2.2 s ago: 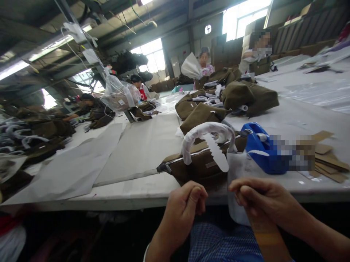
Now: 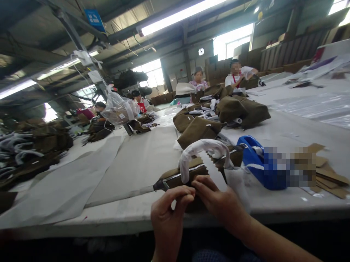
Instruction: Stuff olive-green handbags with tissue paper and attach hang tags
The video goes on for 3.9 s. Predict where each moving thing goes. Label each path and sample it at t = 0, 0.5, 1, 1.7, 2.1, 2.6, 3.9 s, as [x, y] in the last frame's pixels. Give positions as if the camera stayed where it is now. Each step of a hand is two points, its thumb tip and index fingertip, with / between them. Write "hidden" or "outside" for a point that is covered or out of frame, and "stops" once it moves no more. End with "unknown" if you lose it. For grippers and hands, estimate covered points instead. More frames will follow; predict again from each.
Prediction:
brown cardboard hang tag: hidden hidden hidden [201, 194] [201, 197] [199, 198] [184, 173]
left hand: [188, 194]/[189, 195] [186, 191]/[190, 186] [188, 191]/[189, 187] [189, 189]/[190, 184] [189, 191]/[190, 184] [187, 192]/[189, 184] [175, 200]/[159, 189]
right hand: [199, 187]/[193, 183] [197, 181]/[194, 178] [197, 179]/[196, 180] [197, 183]/[197, 180] [196, 188]/[195, 181] [196, 186]/[193, 185] [242, 171]/[239, 159]

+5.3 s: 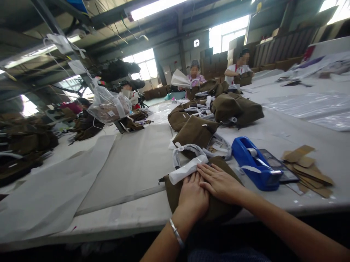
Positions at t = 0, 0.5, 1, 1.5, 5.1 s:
olive-green handbag with wrapped handles: [205, 195] [203, 193] [207, 175] [338, 124] [338, 124]
olive-green handbag with wrapped handles: [195, 132] [195, 132] [195, 132] [195, 132] [207, 177]
left hand: [208, 187]/[206, 172] [169, 193]/[169, 184] unknown
right hand: [200, 185]/[196, 170] [230, 175]/[231, 160] [262, 174]/[258, 153] unknown

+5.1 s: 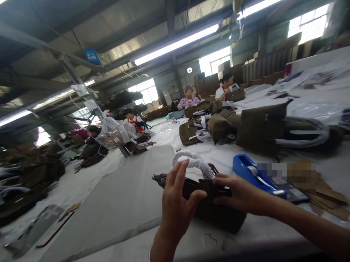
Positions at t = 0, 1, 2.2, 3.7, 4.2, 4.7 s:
olive-green handbag with wrapped handles: [211, 202] [234, 220] [215, 219] [222, 220] [214, 218] [213, 215]
coiled dark shoulder strap: hidden hidden hidden hidden [185, 187] [154, 181]
left hand: [202, 188]/[186, 160] [220, 200]/[220, 189] [202, 210]/[206, 193] unknown
right hand: [216, 200]/[213, 193] [212, 184]/[206, 188] [217, 197]/[220, 202] [219, 185]/[221, 186] [214, 183]/[219, 185] [214, 181]/[218, 180]

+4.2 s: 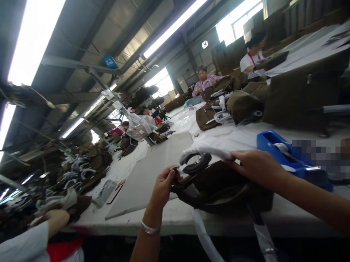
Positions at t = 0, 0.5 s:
coiled dark shoulder strap: [196, 162] [170, 159]

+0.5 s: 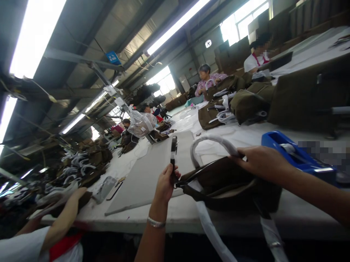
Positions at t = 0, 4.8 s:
olive-green handbag with wrapped handles: [230, 186] [243, 186]
left hand: [174, 164]/[178, 167] [183, 146]/[185, 146]

